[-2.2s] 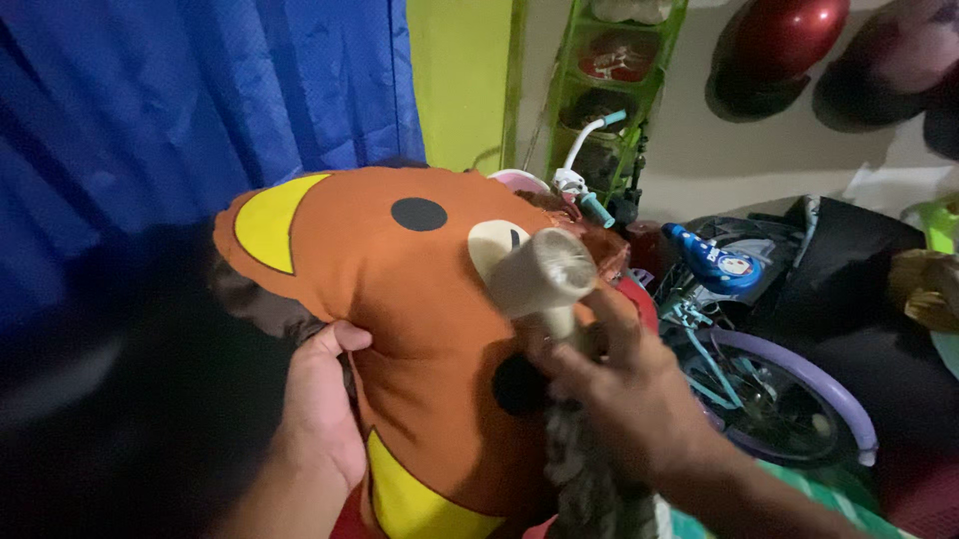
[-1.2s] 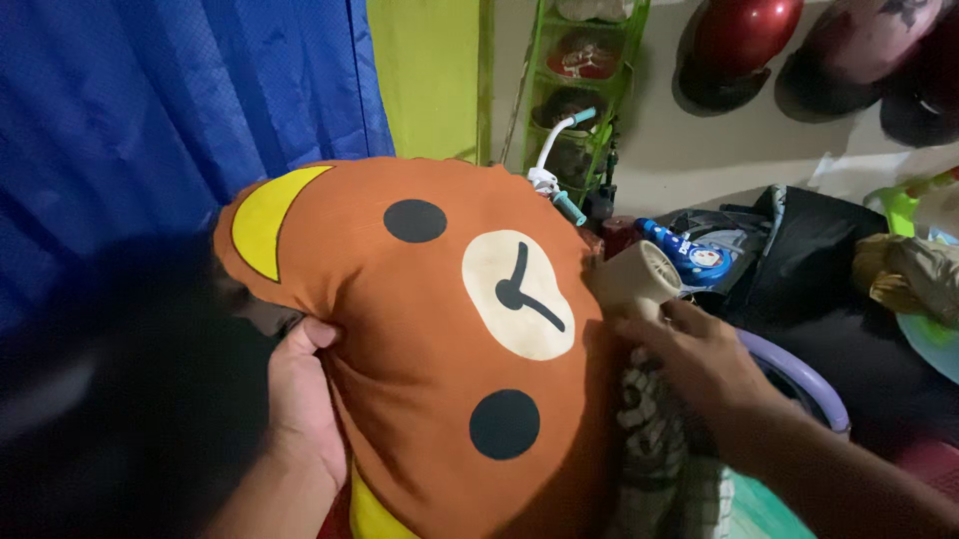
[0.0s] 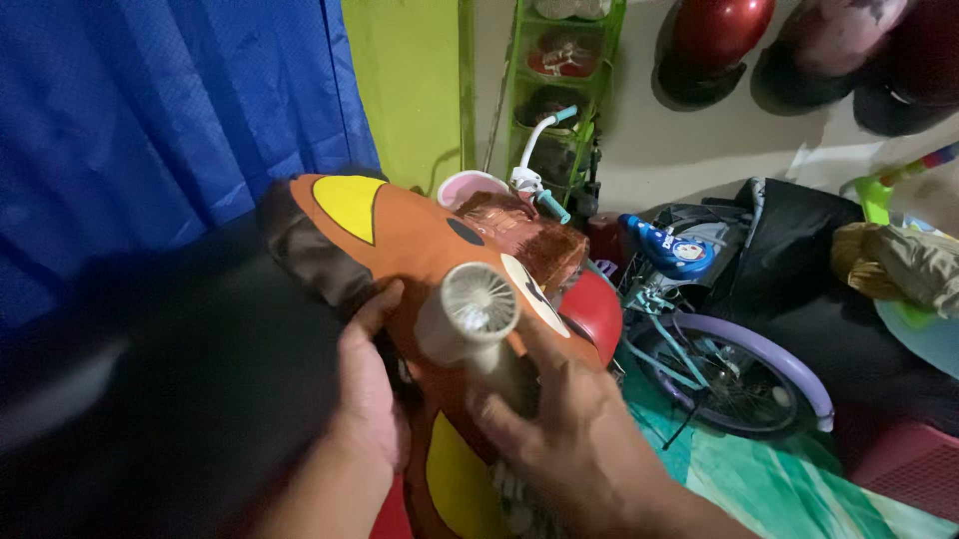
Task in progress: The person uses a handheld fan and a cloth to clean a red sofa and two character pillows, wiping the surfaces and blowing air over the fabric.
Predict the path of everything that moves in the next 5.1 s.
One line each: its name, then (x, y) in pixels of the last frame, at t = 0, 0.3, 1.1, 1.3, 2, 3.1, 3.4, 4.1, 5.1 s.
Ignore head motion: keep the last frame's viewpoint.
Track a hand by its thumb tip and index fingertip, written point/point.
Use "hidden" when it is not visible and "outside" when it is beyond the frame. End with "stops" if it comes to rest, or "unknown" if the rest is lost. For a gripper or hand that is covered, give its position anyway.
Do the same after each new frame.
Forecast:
orange bear-face pillow with brown back: (427, 322) (450, 266) (444, 344) (451, 342) (442, 349) (447, 358) (439, 365) (480, 263) (460, 369)
beige handheld fan: (474, 322) (450, 333) (487, 298) (586, 280) (495, 313) (566, 288) (493, 310) (457, 332) (635, 307)
checkered cloth: (521, 506) (517, 510) (534, 495) (612, 463) (536, 501) (606, 475) (530, 504) (513, 519) (632, 459)
left hand: (393, 288)/(427, 276) (378, 268)/(461, 289) (403, 299)/(447, 287) (376, 300)/(416, 291) (410, 316)/(444, 314) (387, 322)/(414, 313) (373, 297)/(419, 288) (410, 306)/(457, 319) (353, 338)/(386, 332)
right hand: (485, 397)/(497, 305) (464, 409)/(483, 331) (495, 373)/(512, 326) (575, 326)/(597, 299) (502, 391)/(539, 301) (555, 335)/(566, 297) (492, 381)/(522, 304) (469, 414)/(483, 329) (617, 342)/(621, 349)

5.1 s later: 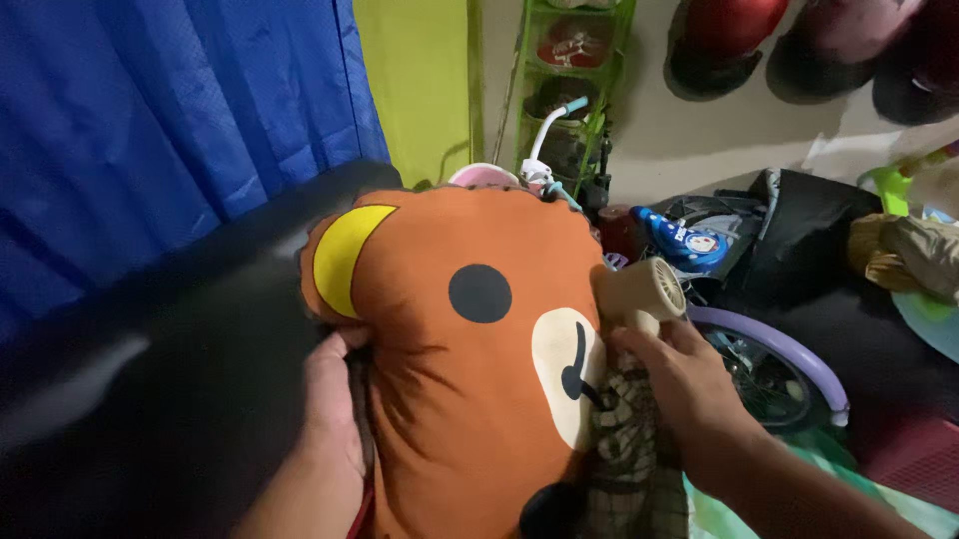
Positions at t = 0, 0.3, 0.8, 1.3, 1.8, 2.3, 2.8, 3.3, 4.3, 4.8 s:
orange bear-face pillow with brown back: (465, 359) (465, 361) (468, 363) (458, 358) (494, 256) (457, 347) (463, 355) (464, 365) (457, 388) (455, 377)
beige handheld fan: (641, 296) (653, 294) (612, 274) (526, 298) (474, 321) (511, 296) (548, 281) (551, 278) (493, 258) (581, 295)
checkered cloth: (637, 449) (638, 451) (622, 454) (545, 486) (513, 507) (541, 490) (561, 482) (566, 477) (551, 480) (582, 477)
left hand: (357, 328)/(390, 322) (363, 322)/(396, 315) (380, 315)/(403, 309) (389, 274)/(445, 284) (409, 258)/(470, 287) (421, 288)/(458, 297) (400, 303)/(436, 287) (395, 310)/(434, 293) (426, 313)/(464, 322) (365, 301)/(406, 283)
right hand: (623, 332)/(627, 339) (638, 320)/(630, 336) (601, 313)/(595, 311) (513, 359)/(541, 322) (470, 399)/(503, 317) (503, 364)/(533, 298) (547, 355)/(596, 285) (537, 342)/(567, 313) (496, 330)/(516, 281) (552, 333)/(576, 303)

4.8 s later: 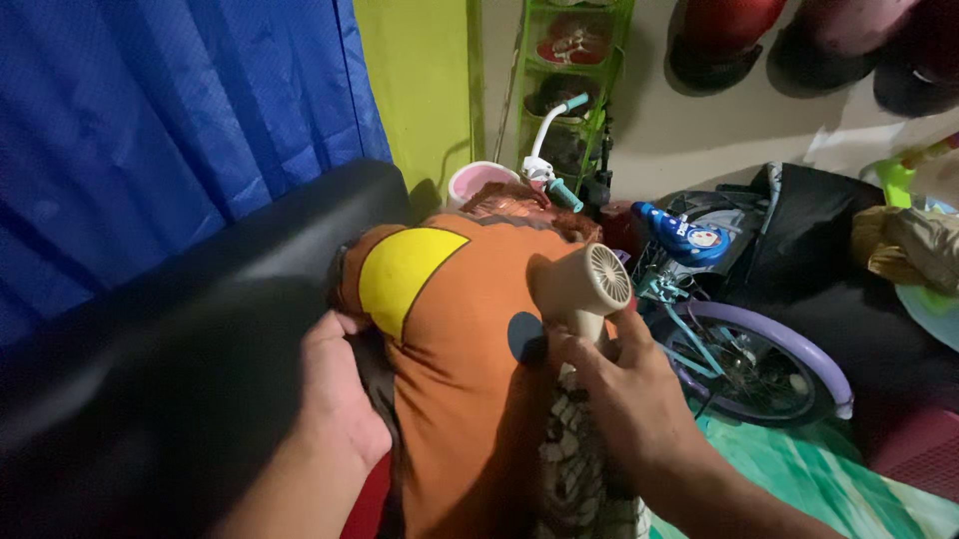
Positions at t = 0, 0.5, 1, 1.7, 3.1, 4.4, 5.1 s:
orange bear-face pillow with brown back: (457, 374) (469, 374) (478, 382) (452, 392) (477, 393) (482, 386) (456, 389)
beige handheld fan: (581, 290) (628, 314) (634, 270) (491, 279) (548, 333) (586, 218) (514, 227)
checkered cloth: (584, 472) (599, 456) (620, 435) (550, 482) (611, 493) (617, 407) (561, 422)
left hand: (367, 299)/(407, 281) (358, 312)/(395, 295) (364, 310)/(416, 299) (397, 313)/(443, 311) (424, 254)/(431, 244) (501, 274)/(495, 261) (433, 276)/(437, 265)
right hand: (553, 329)/(577, 300) (617, 334)/(603, 347) (626, 301)/(600, 317) (492, 355)/(510, 296) (579, 426)/(545, 397) (571, 289)/(572, 258) (494, 258)/(500, 240)

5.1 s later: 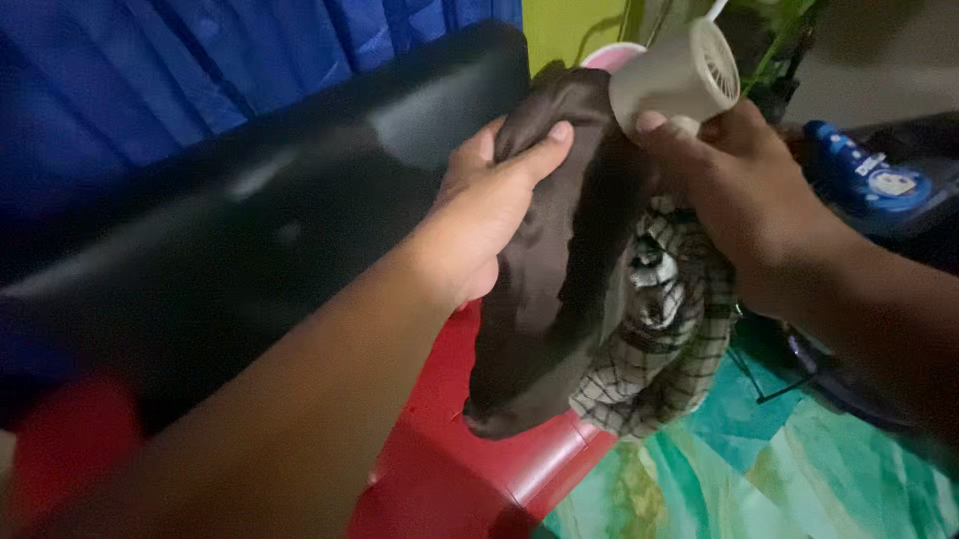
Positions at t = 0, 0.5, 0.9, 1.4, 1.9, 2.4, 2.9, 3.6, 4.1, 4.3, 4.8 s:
orange bear-face pillow with brown back: (554, 262) (527, 284) (491, 308) (512, 369) (582, 403) (613, 412) (561, 406) (469, 380) (428, 385) (427, 387) (465, 414)
beige handheld fan: (674, 90) (622, 94) (677, 165) (768, 235) outside outside (767, 261) (705, 264) (630, 276) (638, 285) (898, 273)
checkered cloth: (659, 322) (645, 341) (636, 405) (671, 489) (803, 528) (860, 515) outside outside outside outside outside
left hand: (564, 131)/(566, 126) (535, 128)/(542, 114) (465, 148)/(493, 125) (453, 196)/(485, 175) (489, 198)/(572, 207) (533, 205)/(602, 213) (549, 209)/(612, 224) (342, 171)/(441, 193) (296, 171)/(400, 187) (308, 173)/(401, 186) (351, 152)/(460, 199)
right hand: (642, 121)/(647, 110) (598, 135)/(613, 108) (639, 193)/(673, 182) (714, 266)/(725, 236) (917, 314)/(904, 302) outside/(958, 300) (714, 322)/(721, 277) (658, 319)/(704, 284) (585, 352)/(635, 276) (576, 353)/(672, 255) (855, 274)/(806, 292)

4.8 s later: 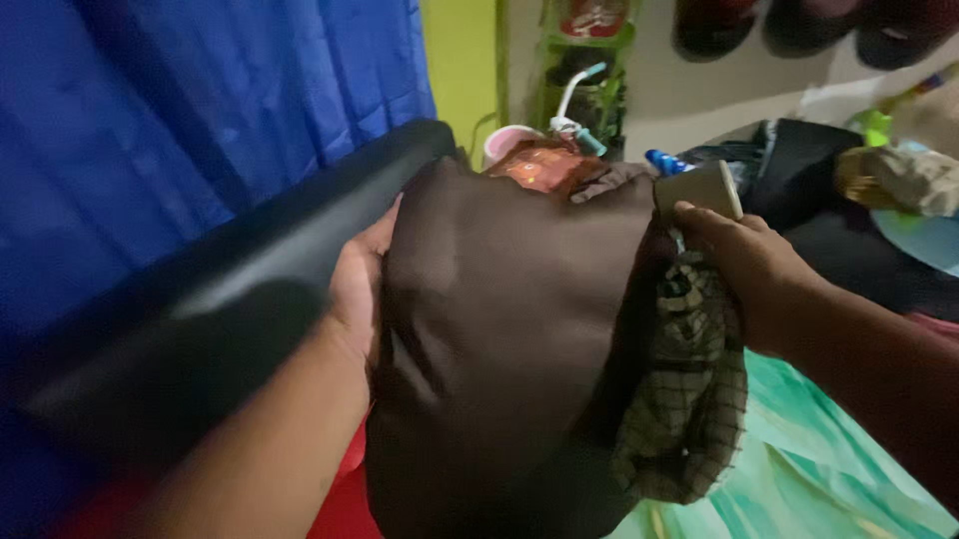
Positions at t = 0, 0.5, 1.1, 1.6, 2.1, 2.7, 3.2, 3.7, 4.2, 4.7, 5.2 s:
orange bear-face pillow with brown back: (509, 344) (593, 324) (569, 323) (507, 330) (490, 349) (485, 387) (439, 357) (398, 329) (376, 306) (373, 295) (365, 304)
beige handheld fan: (697, 198) (825, 252) (743, 217) (603, 213) (531, 250) (467, 280) (495, 341) (457, 376) (520, 370) (582, 345) (473, 325)
checkered cloth: (686, 382) (791, 427) (742, 420) (635, 418) (607, 438) (597, 457) (624, 515) outside outside outside outside
left hand: (407, 196)/(470, 213) (484, 160)/(544, 167) (471, 153)/(533, 163) (430, 176)/(487, 184) (408, 203)/(458, 207) (374, 247)/(409, 241) (327, 278)/(373, 279) (270, 287)/(337, 282) (240, 321)/(288, 285) (265, 309)/(296, 258) (262, 301)/(309, 255)
right hand: (679, 202)/(666, 226) (795, 260)/(760, 289) (731, 236)/(736, 256) (587, 252)/(614, 234) (524, 297)/(554, 239) (473, 330)/(496, 265) (500, 401)/(534, 327) (457, 439)/(516, 336) (502, 425)/(541, 385) (556, 375)/(593, 358) (453, 383)/(491, 320)

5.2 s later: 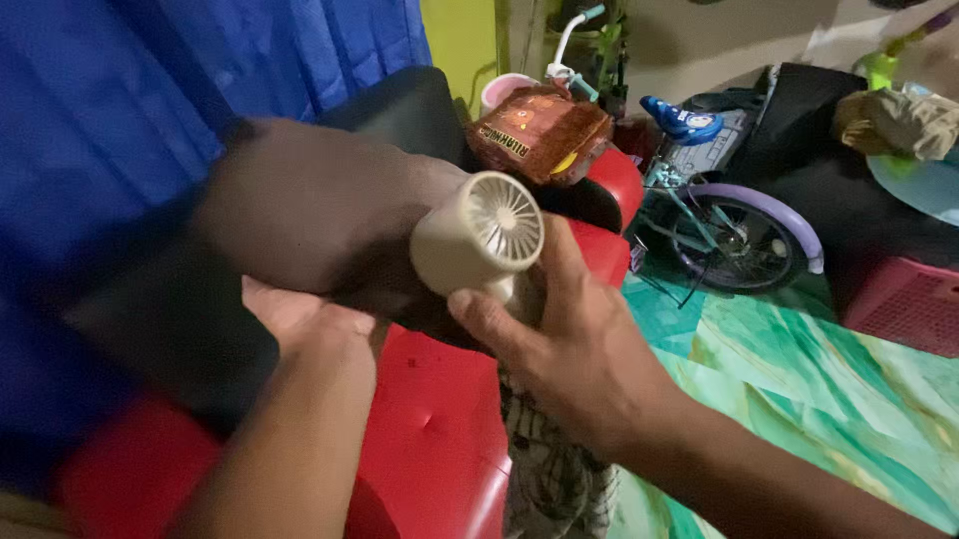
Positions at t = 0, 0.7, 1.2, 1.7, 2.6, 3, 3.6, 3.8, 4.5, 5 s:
orange bear-face pillow with brown back: (367, 232) (409, 227) (454, 312) (422, 253) (385, 222) (420, 244) (409, 260) (408, 252) (426, 232) (439, 237)
beige handheld fan: (479, 243) (607, 220) (609, 206) (666, 202) (625, 187) (642, 172) (592, 198) (503, 198) (637, 173) (628, 126)
checkered cloth: (557, 472) (635, 410) (687, 369) (647, 390) (644, 380) (665, 359) (639, 389) (591, 406) (632, 363) (657, 332)
left hand: (263, 225)/(308, 181) (228, 189)/(336, 147) (371, 248)/(405, 277) (320, 265)/(353, 253) (331, 271)/(362, 256) (339, 279)/(371, 256) (314, 172)/(371, 193) (319, 192)/(382, 205) (316, 225)/(362, 234) (338, 220)/(387, 230)
right hand: (460, 297)/(497, 240) (582, 279)/(611, 228) (616, 277)/(629, 170) (640, 234)/(626, 249) (605, 222)/(611, 202) (621, 205)/(628, 185) (569, 239)/(592, 207) (473, 247)/(500, 169) (620, 169)/(616, 200) (615, 136)/(607, 152)

